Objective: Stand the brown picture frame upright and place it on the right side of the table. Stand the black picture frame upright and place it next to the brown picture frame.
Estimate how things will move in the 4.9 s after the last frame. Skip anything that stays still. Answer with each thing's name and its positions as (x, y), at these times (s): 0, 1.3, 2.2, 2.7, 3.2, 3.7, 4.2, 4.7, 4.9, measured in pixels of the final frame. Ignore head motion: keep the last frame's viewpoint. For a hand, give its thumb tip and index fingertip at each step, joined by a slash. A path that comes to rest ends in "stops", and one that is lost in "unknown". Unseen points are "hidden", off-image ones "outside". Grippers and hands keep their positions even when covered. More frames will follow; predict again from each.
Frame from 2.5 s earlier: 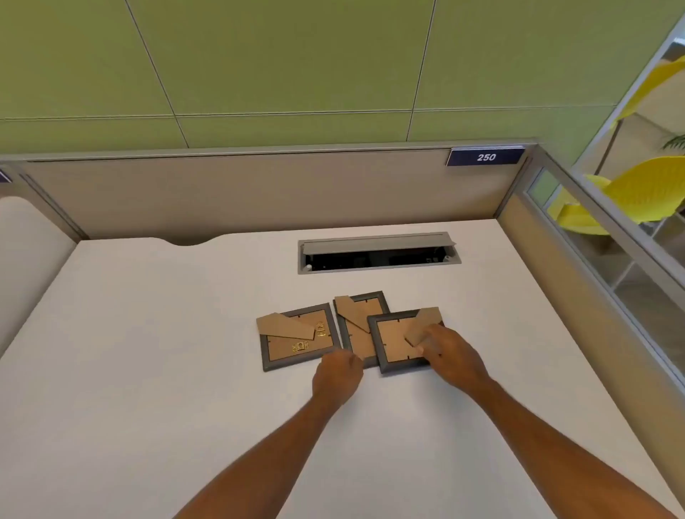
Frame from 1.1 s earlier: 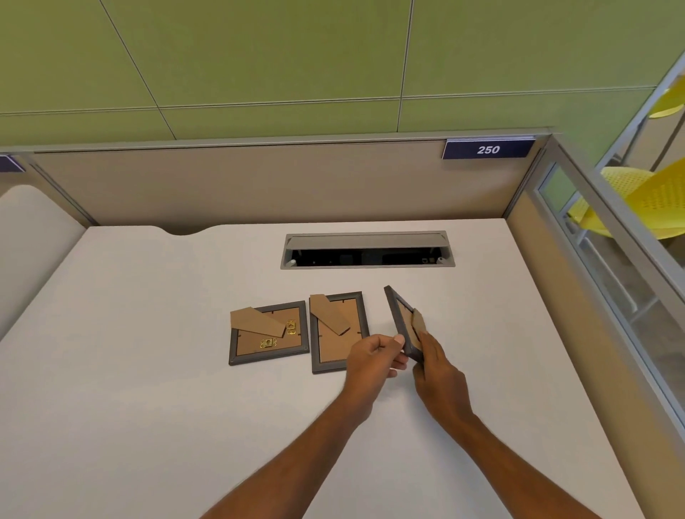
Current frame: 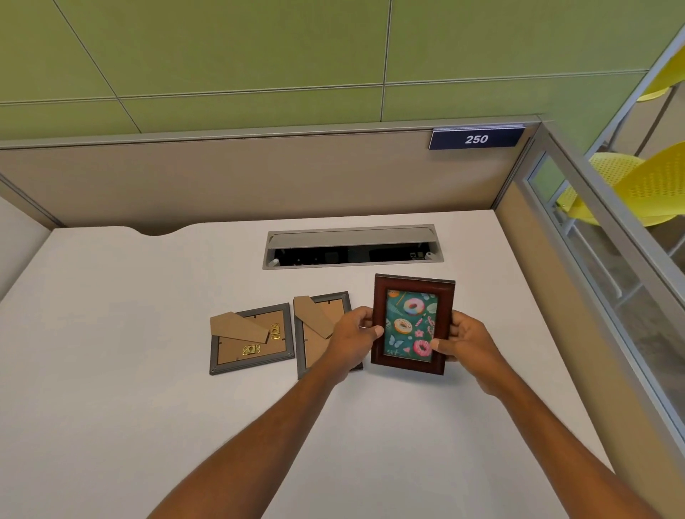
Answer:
brown picture frame with donut print: (411, 324) (397, 312) stops
black picture frame with flower print: (252, 338) (252, 338) (252, 338) (252, 338) (252, 338) (251, 336) (249, 334) (237, 333) (238, 328)
left hand: (377, 325)/(379, 321) (366, 323)/(370, 312) (297, 328)/(301, 328) (204, 353)/(208, 343) (209, 359)/(204, 352) (210, 356)/(209, 359) (210, 357)/(209, 353) (190, 356)/(186, 345) (188, 355)/(186, 340)
right hand: (432, 345)/(430, 322) (439, 285)/(413, 292) (393, 338)/(389, 335) (260, 371)/(271, 339) (257, 379)/(273, 338) (257, 374)/(273, 338) (256, 369)/(271, 337) (244, 333)/(254, 330) (257, 312)/(253, 325)

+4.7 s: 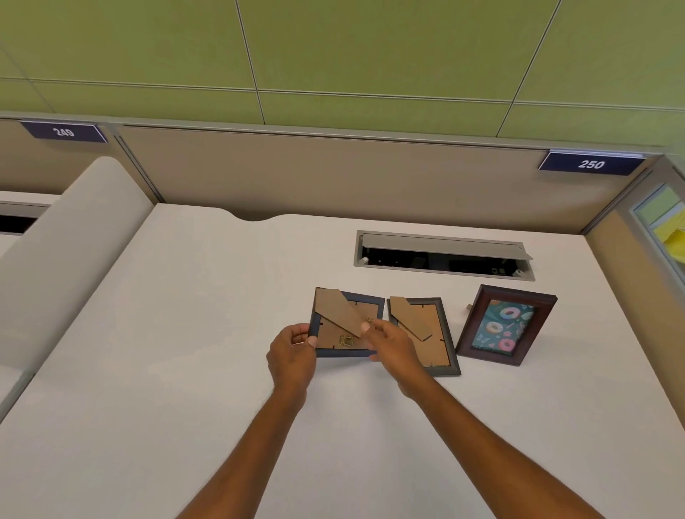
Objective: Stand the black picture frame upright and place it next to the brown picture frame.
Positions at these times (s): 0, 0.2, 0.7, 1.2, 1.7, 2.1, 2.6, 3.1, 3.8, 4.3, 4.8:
black picture frame with flower print: (347, 323) (354, 319) (363, 326) (369, 319) (380, 331) (424, 348) (543, 380) (620, 381) (589, 344) (587, 342) (597, 349)
left hand: (308, 339)/(307, 328) (315, 338)/(317, 324) (329, 348)/(339, 338) (319, 338)/(317, 314) (342, 335)/(355, 327) (385, 345)/(401, 338) (497, 366)/(514, 360) (570, 366)/(584, 352) (551, 377)/(539, 359) (552, 382)/(536, 358) (556, 388)/(535, 357)
right hand: (364, 325)/(366, 323) (379, 307)/(370, 318) (389, 305)/(379, 311) (399, 296)/(382, 302) (412, 306)/(394, 311) (467, 322)/(452, 328) (611, 358)/(569, 370) outside/(648, 353) (643, 303)/(607, 316) (634, 303)/(601, 316) (657, 318)/(607, 334)

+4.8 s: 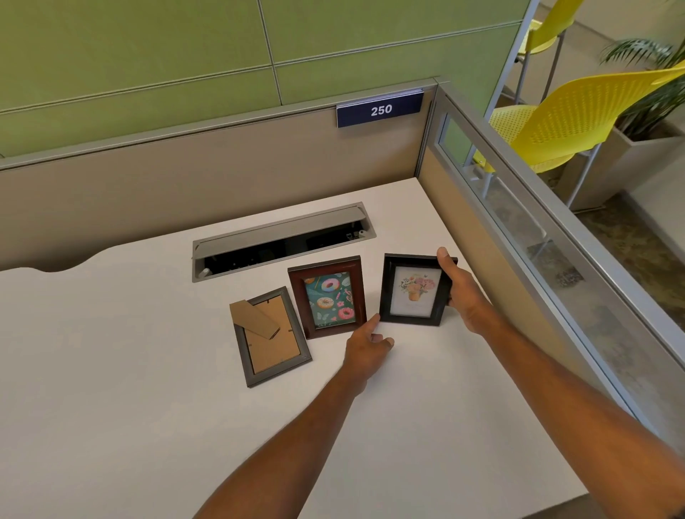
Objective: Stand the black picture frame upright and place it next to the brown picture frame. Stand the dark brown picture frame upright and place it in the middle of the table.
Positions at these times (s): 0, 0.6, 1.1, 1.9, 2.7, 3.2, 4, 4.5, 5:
dark brown picture frame with birthday print: (271, 336) (271, 336) (271, 336) (271, 336) (238, 344) (226, 341) (222, 337) (223, 346) (219, 349)
left hand: (391, 339)/(375, 315) (352, 371)/(363, 367) (255, 388)/(266, 378) (235, 388)/(229, 387) (203, 376)/(202, 364) (179, 359)/(189, 356) (191, 354)/(196, 339) (187, 341)/(193, 336) (178, 339)/(185, 337)
right hand: (437, 249)/(421, 273) (461, 303)/(455, 304) (315, 362)/(326, 350) (285, 364)/(306, 346) (279, 369)/(277, 343) (270, 347)/(262, 332) (260, 324)/(252, 316) (257, 301)/(254, 292) (257, 304)/(244, 332)

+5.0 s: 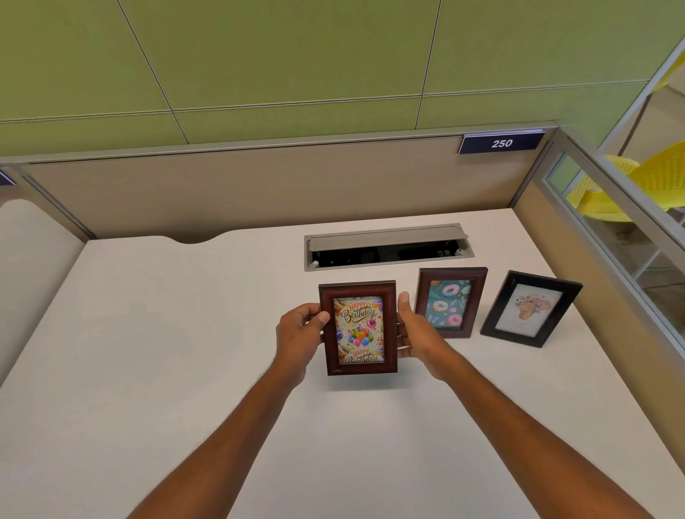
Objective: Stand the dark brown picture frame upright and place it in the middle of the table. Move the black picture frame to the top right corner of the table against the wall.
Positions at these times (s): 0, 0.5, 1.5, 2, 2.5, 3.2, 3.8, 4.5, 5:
black picture frame with flower print: (530, 309) (530, 309) (530, 309) (530, 309) (530, 309) (530, 309) (532, 309) (538, 286) (535, 216)
dark brown picture frame with birthday print: (360, 329) (355, 328) (350, 314) stops
left hand: (320, 314)/(328, 313) (317, 313)/(326, 310) (316, 310)/(322, 301) (310, 318)/(310, 310) (323, 343)/(338, 355) (506, 328)/(499, 317) (527, 321)/(516, 297) (536, 301)/(521, 270) (522, 216)/(516, 209)
right hand: (402, 293)/(379, 318) (401, 293)/(371, 314) (387, 282)/(361, 297) (388, 290)/(371, 303) (429, 316)/(408, 323) (616, 303)/(582, 313) (589, 284)/(548, 296) (601, 252)/(555, 263) (596, 188)/(551, 197)

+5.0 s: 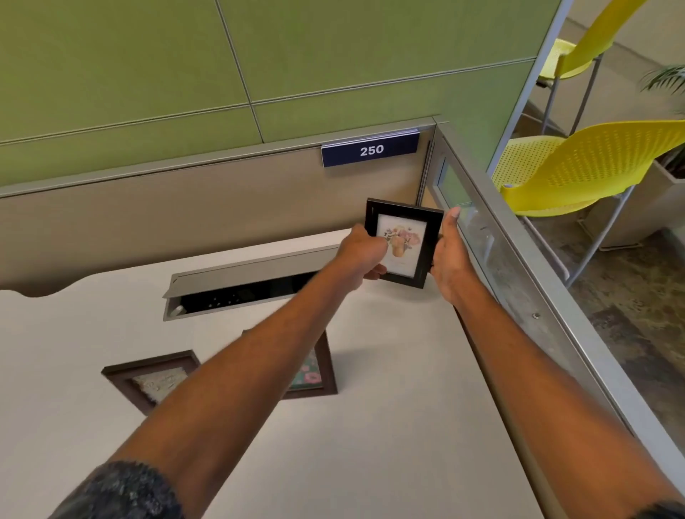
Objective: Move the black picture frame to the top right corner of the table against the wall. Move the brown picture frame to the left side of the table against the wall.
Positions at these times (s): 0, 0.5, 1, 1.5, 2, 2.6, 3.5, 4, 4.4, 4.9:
brown picture frame with donut print: (307, 368) (307, 368) (307, 368) (307, 368) (307, 368) (307, 368) (291, 371) (288, 374) (251, 368) (51, 368)
black picture frame with flower print: (400, 243) (393, 229) (395, 226) stops
left hand: (374, 249)/(375, 236) (372, 236)/(372, 223) (371, 230)/(373, 216) (364, 229)/(365, 214) (343, 222)/(341, 198) (256, 287)/(239, 275) (271, 397)/(269, 366) (257, 415)/(246, 356) (211, 406)/(216, 341) (20, 412)/(14, 352)
right hand: (454, 208)/(418, 217) (434, 197)/(415, 207) (434, 196)/(412, 208) (440, 200)/(413, 215) (428, 250)/(414, 270) (372, 306)/(356, 321) (331, 330)/(308, 352) (324, 338)/(322, 342) (271, 316)/(288, 320) (44, 273)/(112, 291)

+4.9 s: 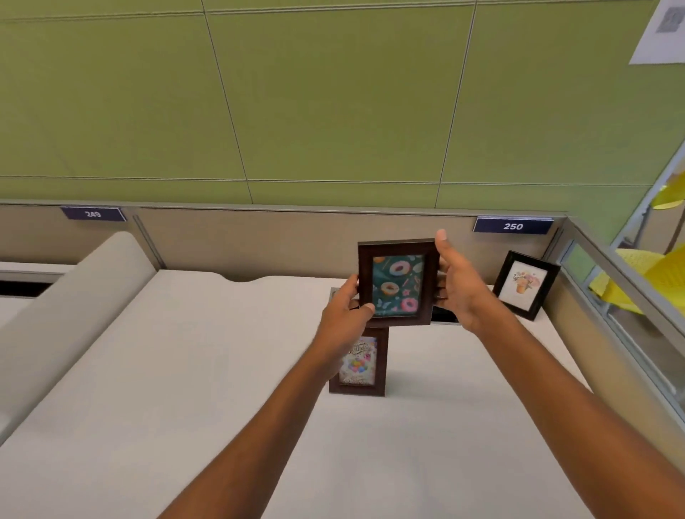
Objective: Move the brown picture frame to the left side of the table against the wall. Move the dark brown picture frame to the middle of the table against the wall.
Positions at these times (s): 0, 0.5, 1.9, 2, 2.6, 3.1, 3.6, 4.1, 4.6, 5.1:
brown picture frame with donut print: (397, 284) (244, 258) (156, 260) stops
left hand: (363, 307)/(371, 274) (209, 289)/(212, 252) (135, 277)/(135, 257) (136, 278)/(137, 258) (138, 282)/(137, 264) (139, 290)/(125, 283) (151, 292)/(141, 285) (210, 296)/(203, 287) (271, 295)/(276, 302) (320, 309)/(326, 326)
right hand: (432, 231)/(406, 260) (261, 206)/(254, 238) (165, 228)/(166, 247) (166, 229)/(166, 248) (167, 233)/(165, 252) (168, 244)/(179, 261) (186, 243)/(199, 261) (204, 227)/(218, 252) (310, 241)/(311, 268) (381, 292)/(376, 314)

